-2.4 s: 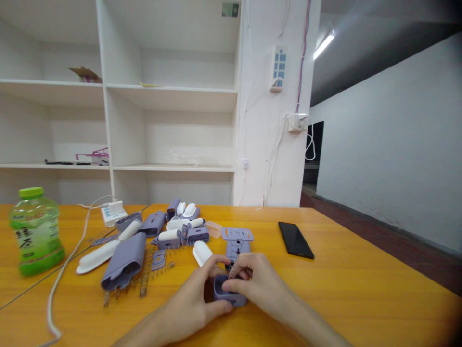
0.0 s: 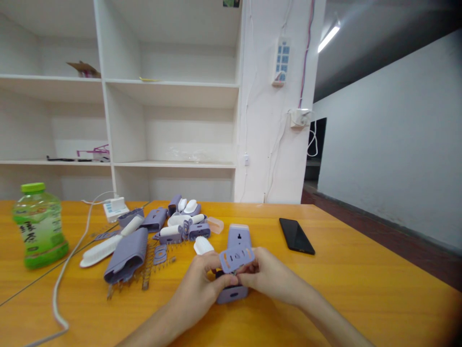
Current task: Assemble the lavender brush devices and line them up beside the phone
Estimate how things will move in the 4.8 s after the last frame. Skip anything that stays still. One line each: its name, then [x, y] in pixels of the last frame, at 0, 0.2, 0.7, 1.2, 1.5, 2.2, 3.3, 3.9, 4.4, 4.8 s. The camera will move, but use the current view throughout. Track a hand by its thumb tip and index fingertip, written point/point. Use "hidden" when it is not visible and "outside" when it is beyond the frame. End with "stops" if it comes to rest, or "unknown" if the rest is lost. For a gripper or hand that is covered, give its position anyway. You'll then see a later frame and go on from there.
lavender base cap: [232, 291] [232, 291] [231, 292] [231, 293] [233, 288] [214, 293] [208, 274] [217, 277] stops
lavender slotted plate with spring: [237, 258] [238, 260] [234, 249] [240, 240] [239, 239] [254, 247] [234, 249] [240, 246] [242, 244] [244, 247]
lavender brush housing: [239, 239] [239, 239] [239, 239] [239, 239] [239, 239] [239, 239] [249, 234] stops
left hand: [240, 277]/[245, 270] [240, 278]/[244, 272] [238, 275]/[239, 273] [235, 274]/[235, 265] [238, 281]/[236, 266] [217, 312]/[218, 274] [212, 253]/[213, 258] [220, 258]/[221, 261] [222, 259]/[219, 258] [224, 257]/[219, 266]
right hand: [238, 280]/[241, 290] [239, 280]/[238, 285] [237, 278]/[239, 287] [237, 277]/[237, 280] [251, 257]/[248, 254] [253, 237]/[245, 236] [259, 248]/[248, 226] [258, 249]/[248, 226] stops

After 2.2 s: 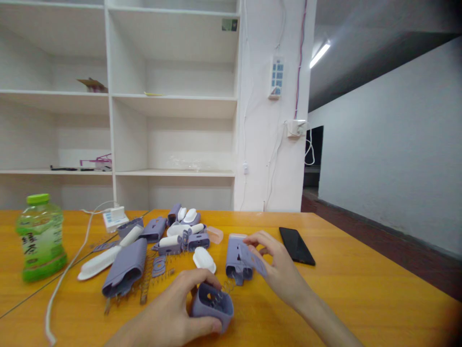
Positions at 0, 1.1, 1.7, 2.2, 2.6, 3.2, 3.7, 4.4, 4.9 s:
lavender base cap: [213, 307] [208, 287] [216, 290] [217, 290] [216, 287] [211, 293] [215, 293] [219, 295] [219, 296]
lavender slotted plate with spring: [253, 258] [233, 261] [239, 258] [241, 256] [243, 259] [241, 261] [240, 260] [236, 256] [236, 258]
lavender brush housing: [238, 257] [248, 245] [247, 247] [248, 247] [247, 246] [247, 248] [248, 247] [246, 248] [249, 247]
left hand: [216, 327]/[217, 287] [211, 265]/[212, 270] [219, 271]/[221, 273] [221, 271]/[219, 270] [223, 269]/[219, 278] [219, 274]/[213, 288] [223, 275]/[217, 288] [224, 274]/[221, 276] [226, 275]/[221, 285]
right hand: [251, 248]/[244, 247] [258, 259]/[247, 236] [258, 260]/[248, 237] [257, 262]/[247, 237] [256, 263]/[246, 239] [257, 263]/[245, 240] [250, 276]/[244, 241] [246, 265]/[244, 243] [241, 267]/[231, 252]

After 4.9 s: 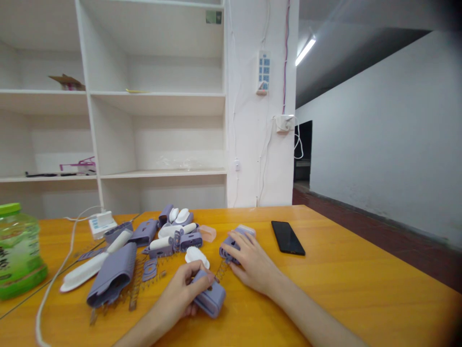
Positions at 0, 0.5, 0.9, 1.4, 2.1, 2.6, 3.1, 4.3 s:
lavender base cap: [209, 294] [210, 281] [210, 283] [206, 292] [209, 297] [206, 291] stops
lavender brush housing: [238, 243] [238, 243] [236, 249] [232, 266] [234, 281] [237, 278] [239, 277] [235, 280]
left hand: [216, 273]/[212, 283] [216, 265]/[212, 268] [221, 296]/[210, 258] [209, 320]/[209, 265] [220, 310]/[226, 267] [217, 313]/[213, 259] [218, 310]/[215, 267] [211, 318]/[209, 269]
right hand: [232, 263]/[222, 249] [239, 269]/[225, 241] [237, 269]/[227, 244] [235, 299]/[221, 252] [229, 316]/[222, 259] [223, 303]/[215, 276] [222, 306]/[217, 279] [235, 313]/[227, 265]

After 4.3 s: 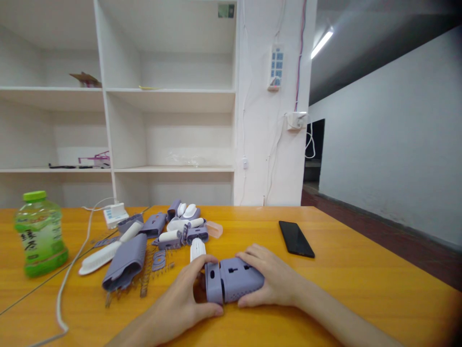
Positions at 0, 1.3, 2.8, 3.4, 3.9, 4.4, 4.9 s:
lavender base cap: [214, 283] [245, 281] [233, 242] [226, 262] [226, 265] [224, 265] [219, 266]
lavender brush housing: [243, 277] [238, 255] [256, 267] [250, 271] [252, 270] [250, 272] [247, 270]
white oval brush head: [198, 252] [198, 252] [237, 261] [243, 250] [246, 253] [245, 254] [240, 253]
left hand: [219, 312]/[217, 264] [220, 291]/[229, 261] [229, 271]/[232, 247] [239, 281]/[235, 239] [241, 285]/[234, 242] [240, 285]/[234, 244] [233, 287]/[230, 243]
right hand: [243, 309]/[235, 261] [236, 300]/[229, 253] [245, 279]/[237, 247] [246, 257]/[243, 246] [252, 259]/[247, 251] [251, 262]/[247, 251] [253, 268]/[243, 259]

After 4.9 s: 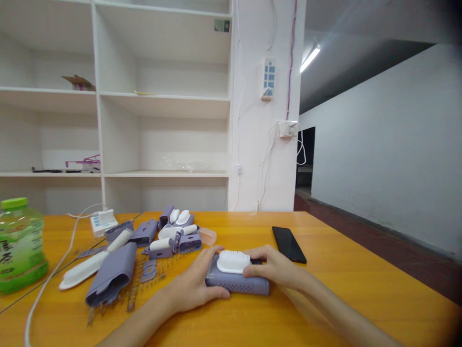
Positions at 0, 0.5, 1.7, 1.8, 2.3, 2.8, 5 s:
lavender base cap: [212, 275] [210, 275] hidden hidden hidden hidden [268, 222]
lavender brush housing: [240, 279] [236, 280] [256, 223] [259, 222] [261, 220] [263, 217] [265, 217]
white oval brush head: [233, 261] [230, 262] [256, 216] [258, 214] [260, 213] [262, 210] [264, 209]
left hand: [226, 297]/[223, 251] [223, 297]/[219, 245] [213, 268]/[217, 251] [213, 268]/[217, 250] [213, 269]/[218, 252] [213, 270]/[219, 254] [142, 250]/[130, 247]
right hand: [246, 276]/[236, 267] [240, 276]/[230, 268] [245, 229]/[249, 218] [247, 225]/[252, 213] [253, 229]/[257, 229] [255, 231]/[259, 223] [229, 276]/[229, 257]

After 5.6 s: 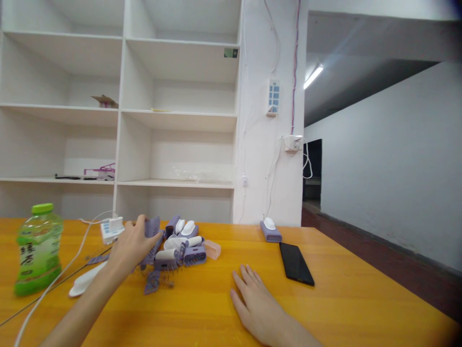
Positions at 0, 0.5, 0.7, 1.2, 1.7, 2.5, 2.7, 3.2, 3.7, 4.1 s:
lavender brush housing: [149, 241] [169, 231] [182, 241] [193, 250] [256, 325] [222, 320] [222, 312] [229, 305] [239, 294] [255, 316]
metal coil spring: [165, 278] [186, 273] [202, 279] [209, 283] [208, 271] stops
metal coil spring: [164, 289] [176, 282] [182, 278] [199, 294] [187, 280] stops
white cylindrical roller: [165, 254] [165, 254] [165, 254] [165, 254] [165, 254] [166, 254] [166, 254] [167, 254] [191, 245] [234, 311]
left hand: [161, 229]/[147, 223] [176, 220]/[166, 210] [188, 224]/[180, 220] [195, 228]/[192, 228] [260, 342]/[283, 319] [198, 250]/[199, 251] [181, 244]/[181, 243] [172, 259]/[177, 251] [202, 246]/[202, 240] [247, 306]/[242, 305]
right hand: [233, 292]/[234, 273] [232, 294]/[231, 275] [228, 283]/[229, 262] [226, 303]/[217, 288] [228, 287]/[228, 286] outside/[209, 297] [212, 346]/[212, 286] outside/[222, 276] [237, 303]/[238, 264] [242, 291]/[251, 271]

